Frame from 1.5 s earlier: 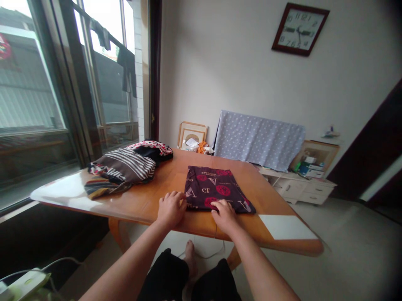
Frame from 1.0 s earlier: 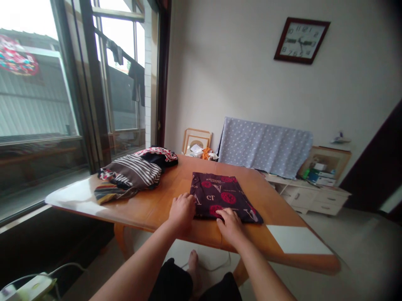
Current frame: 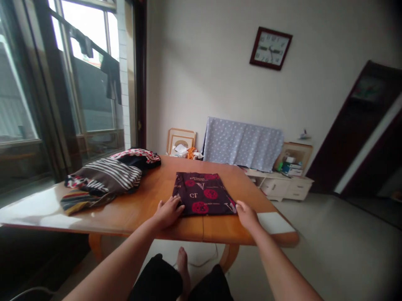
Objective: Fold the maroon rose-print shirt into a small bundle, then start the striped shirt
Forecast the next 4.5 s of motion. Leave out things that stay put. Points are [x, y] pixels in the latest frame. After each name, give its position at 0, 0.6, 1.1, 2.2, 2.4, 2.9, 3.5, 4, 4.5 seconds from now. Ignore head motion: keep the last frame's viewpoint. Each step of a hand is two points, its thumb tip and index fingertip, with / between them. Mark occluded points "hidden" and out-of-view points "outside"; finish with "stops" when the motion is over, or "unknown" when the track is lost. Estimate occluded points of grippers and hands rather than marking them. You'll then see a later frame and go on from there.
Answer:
left hand: [182, 207]/[182, 201] [176, 211]/[177, 212] [179, 203]/[178, 207] [191, 199]/[186, 191] [190, 189]/[187, 188] [190, 185]/[184, 182] [189, 181]/[185, 179] unknown
right hand: [237, 206]/[235, 201] [234, 208]/[236, 211] [236, 203]/[237, 205] [220, 207]/[223, 200] stops

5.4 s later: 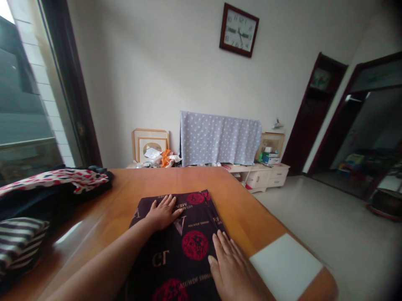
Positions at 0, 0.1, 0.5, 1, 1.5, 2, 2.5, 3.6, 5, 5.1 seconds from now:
maroon rose-print shirt: [176, 241] [175, 240] [176, 235] [178, 229] [178, 227] [177, 231] [175, 249] [175, 256] [167, 272] [168, 274]
left hand: [181, 209]/[177, 198] [183, 209]/[177, 199] [196, 210]/[192, 199] [213, 210]/[208, 200] [215, 200]/[211, 192] [209, 202]/[205, 195] [132, 236]/[132, 225] outside/[144, 272] outside outside
right hand: [211, 260]/[214, 238] [211, 260]/[214, 237] [211, 257]/[215, 236] [210, 258]/[215, 235] [206, 256]/[215, 235] [212, 259]/[216, 235] [212, 264]/[216, 237] outside/[194, 265] [238, 300]/[235, 271] outside/[235, 271]

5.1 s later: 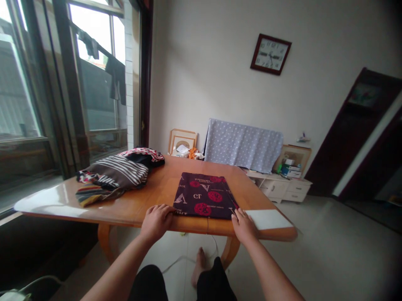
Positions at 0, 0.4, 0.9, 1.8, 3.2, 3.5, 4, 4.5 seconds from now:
left hand: [172, 214]/[176, 213] [172, 215]/[175, 213] [176, 214]/[178, 211] [182, 207]/[183, 209] [179, 205]/[184, 200] [178, 202]/[181, 199] [179, 207]/[177, 210] [186, 183]/[182, 186]
right hand: [235, 217]/[235, 210] [234, 217]/[235, 210] [247, 216]/[244, 212] [229, 217]/[229, 214] [236, 215]/[230, 208] [242, 210]/[236, 206] [247, 214]/[245, 214] [232, 189]/[232, 191]

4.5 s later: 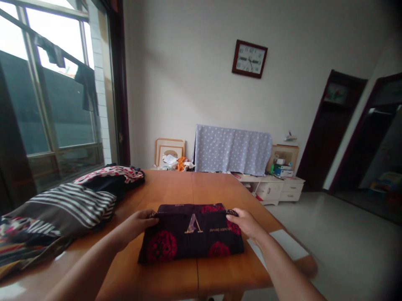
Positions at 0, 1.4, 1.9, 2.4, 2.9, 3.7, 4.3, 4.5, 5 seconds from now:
maroon rose-print shirt: [192, 232] [193, 220] [193, 221] [194, 220] [193, 220] [191, 218] [192, 220] stops
left hand: [162, 220]/[159, 223] [166, 205]/[164, 204] [164, 203]/[161, 201] [175, 214]/[175, 206] [175, 216]/[173, 207] [172, 236]/[176, 223] [162, 239]/[174, 225] [175, 223]/[179, 217] [193, 220]/[188, 210]
right hand: [228, 217]/[228, 217] [221, 203]/[221, 206] [223, 203]/[225, 200] [212, 211]/[214, 204] [213, 212]/[215, 204] [227, 235]/[218, 220] [235, 238]/[225, 226] [225, 219]/[222, 212] [202, 215]/[210, 207]

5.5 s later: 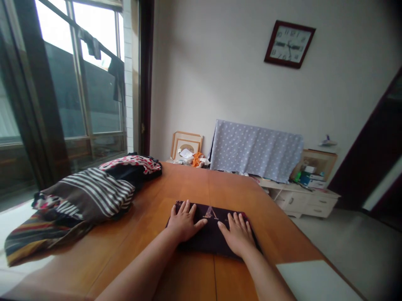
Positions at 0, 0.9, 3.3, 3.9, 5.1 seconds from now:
maroon rose-print shirt: [210, 227] [208, 227] [185, 244] [181, 250] [180, 245]
left hand: [206, 221]/[196, 206] [195, 215]/[186, 204] [156, 248]/[163, 234] [155, 253]/[163, 243] [149, 268]/[171, 248]

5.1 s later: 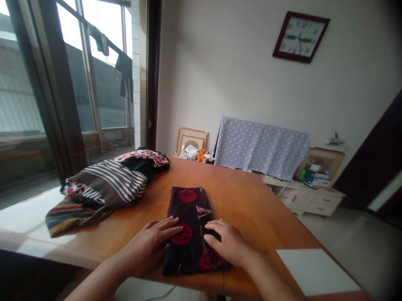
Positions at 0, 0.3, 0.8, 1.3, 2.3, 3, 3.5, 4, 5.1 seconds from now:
maroon rose-print shirt: [192, 227] [192, 224] [193, 227] [195, 234] [195, 204] [192, 203] [195, 202] [196, 203] [195, 205]
left hand: [165, 244]/[184, 229] [168, 239]/[183, 226] [174, 247]/[187, 227] [175, 246]/[187, 232] [183, 188]/[187, 200] [176, 200]/[173, 198] [185, 190]/[188, 190] [194, 199]/[192, 192] [194, 200]/[190, 192]
right hand: [208, 240]/[204, 228] [198, 276]/[198, 231] [220, 255]/[209, 247] [225, 273]/[215, 242] [208, 196]/[206, 199] unknown

